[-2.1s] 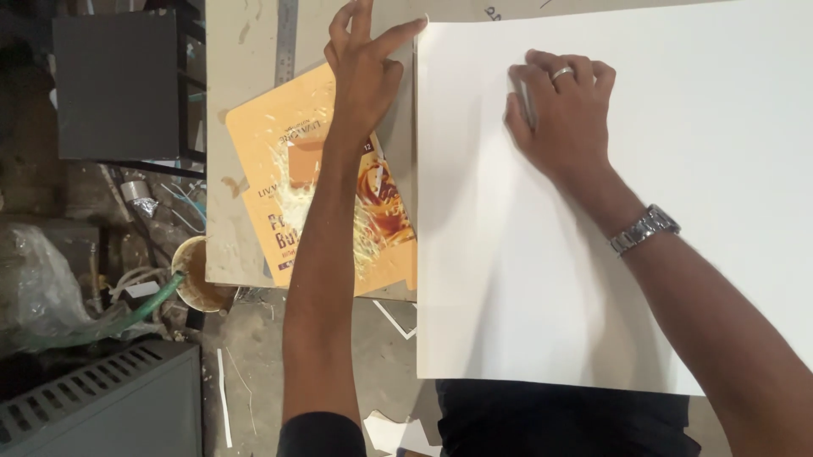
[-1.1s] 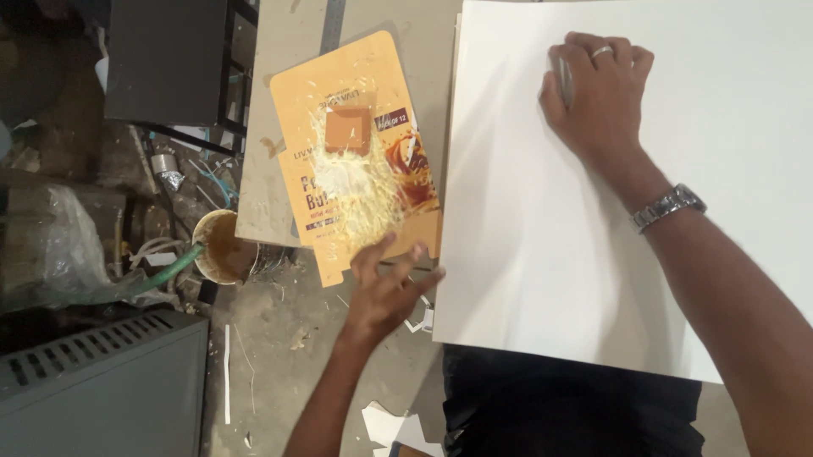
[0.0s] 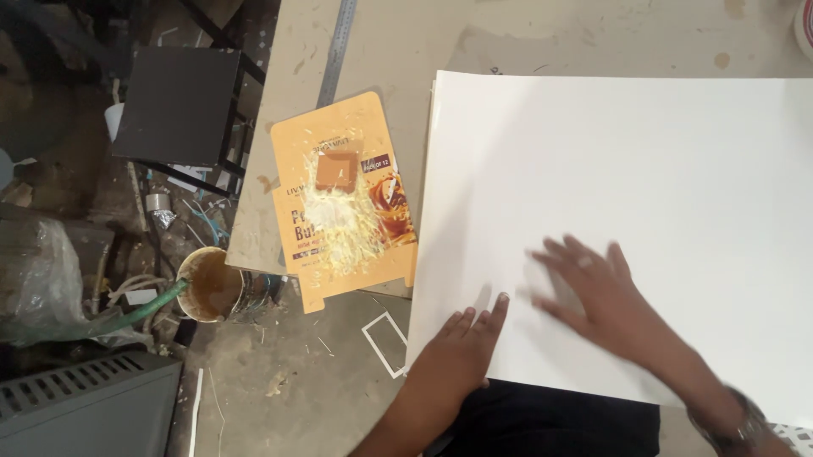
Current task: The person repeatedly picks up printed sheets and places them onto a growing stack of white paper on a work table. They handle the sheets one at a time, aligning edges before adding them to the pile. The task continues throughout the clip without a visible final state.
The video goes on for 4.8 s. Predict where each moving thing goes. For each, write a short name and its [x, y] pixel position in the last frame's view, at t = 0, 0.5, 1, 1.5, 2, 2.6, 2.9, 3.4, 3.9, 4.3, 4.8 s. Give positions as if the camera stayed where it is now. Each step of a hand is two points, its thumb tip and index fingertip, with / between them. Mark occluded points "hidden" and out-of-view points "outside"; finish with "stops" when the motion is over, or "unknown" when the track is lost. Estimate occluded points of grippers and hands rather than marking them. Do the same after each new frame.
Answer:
large white sheet with printed underside: [642, 235] [662, 243] [689, 157] [655, 50] outside outside outside outside outside outside outside
left hand: [480, 374]/[503, 298] [536, 413]/[566, 376] [474, 319]/[407, 287] [496, 308]/[435, 272] [494, 302]/[442, 265] [491, 308]/[437, 274] [495, 308]/[438, 278] [510, 286]/[427, 246] [465, 154]/[483, 122] [546, 233]/[513, 195] [452, 147]/[472, 114]
right hand: [535, 306]/[530, 250] [614, 374]/[593, 316] [593, 260]/[579, 254] [537, 125]/[532, 101] [594, 59]/[579, 28] [617, 37]/[606, 5] [616, 41]/[608, 4] [632, 17]/[644, 15] [646, 10]/[673, 6] [644, 7]/[640, 30] [648, 5]/[646, 23]

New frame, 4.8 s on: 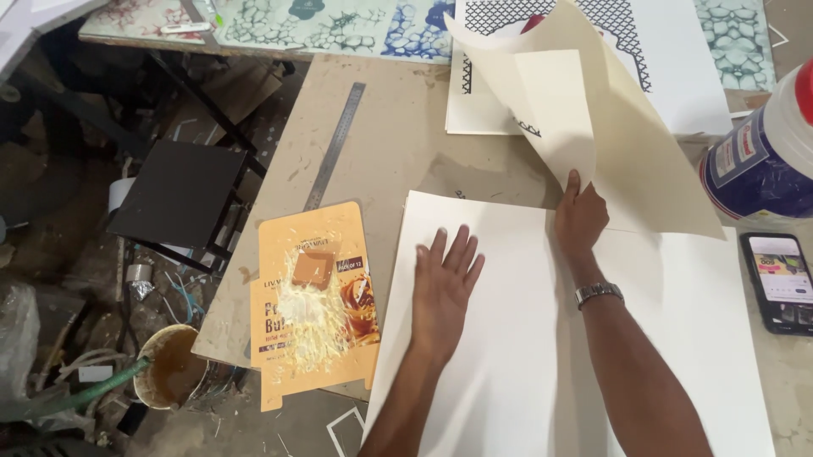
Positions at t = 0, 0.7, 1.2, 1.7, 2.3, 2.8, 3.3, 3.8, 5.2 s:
large white sheet with printed underside: [600, 117] [596, 116] [585, 124] [579, 116] [629, 108] [617, 113] [615, 125] [611, 126] hidden
left hand: [421, 249]/[441, 228] [392, 198]/[445, 194] [403, 206]/[445, 202] [486, 312]/[470, 283] [489, 314]/[470, 285] [488, 315]/[472, 286] [488, 316]/[472, 287] [488, 314]/[471, 286] [457, 380]/[422, 327]
right hand: [574, 173]/[576, 184] [575, 173]/[591, 173] [571, 176]/[578, 189] [563, 178]/[569, 184] [565, 179]/[568, 175] [565, 180]/[565, 175] [564, 180]/[564, 175] [561, 186]/[560, 170] [525, 190]/[535, 204]

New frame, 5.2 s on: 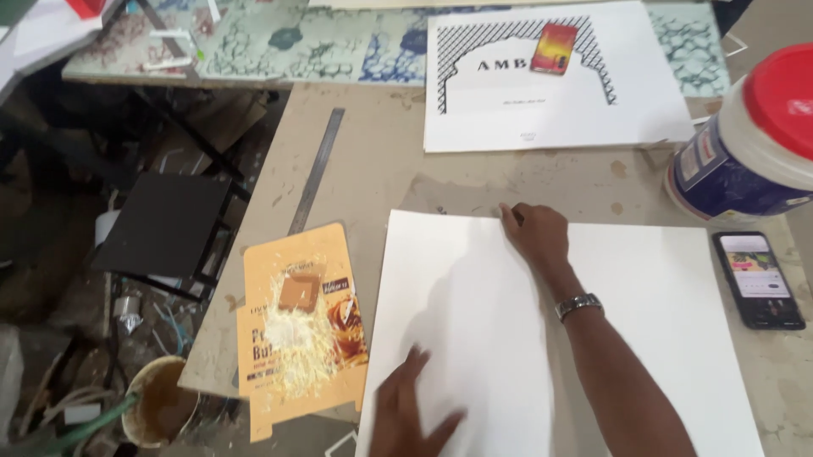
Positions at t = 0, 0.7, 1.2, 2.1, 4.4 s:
stack of large white sheets: [546, 340] [546, 355] [561, 369] [550, 353] [550, 357]
left hand: [444, 400]/[407, 348] outside outside outside/[367, 441] unknown
right hand: [503, 208]/[514, 221] [516, 266]/[521, 245] [502, 318]/[503, 303] [694, 403]/[749, 391] [735, 423]/[755, 418]

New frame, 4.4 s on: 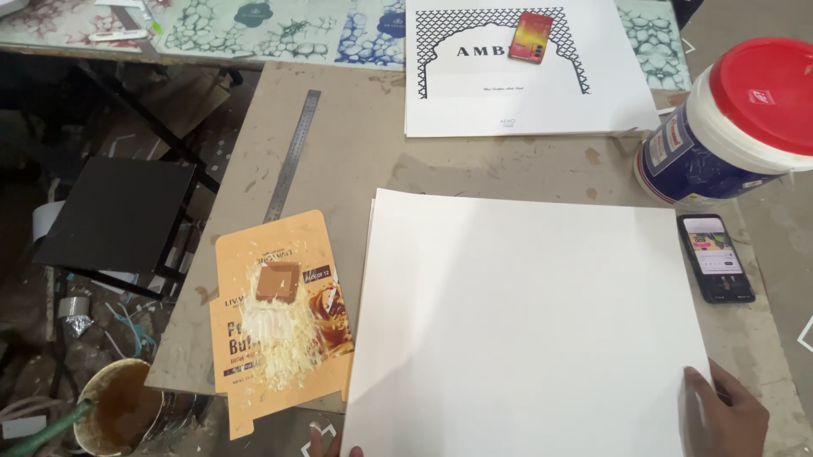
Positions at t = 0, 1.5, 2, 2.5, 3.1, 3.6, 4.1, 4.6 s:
right hand: [689, 374]/[704, 368] [589, 336]/[611, 310] [425, 282]/[425, 264] [426, 280]/[427, 263] stops

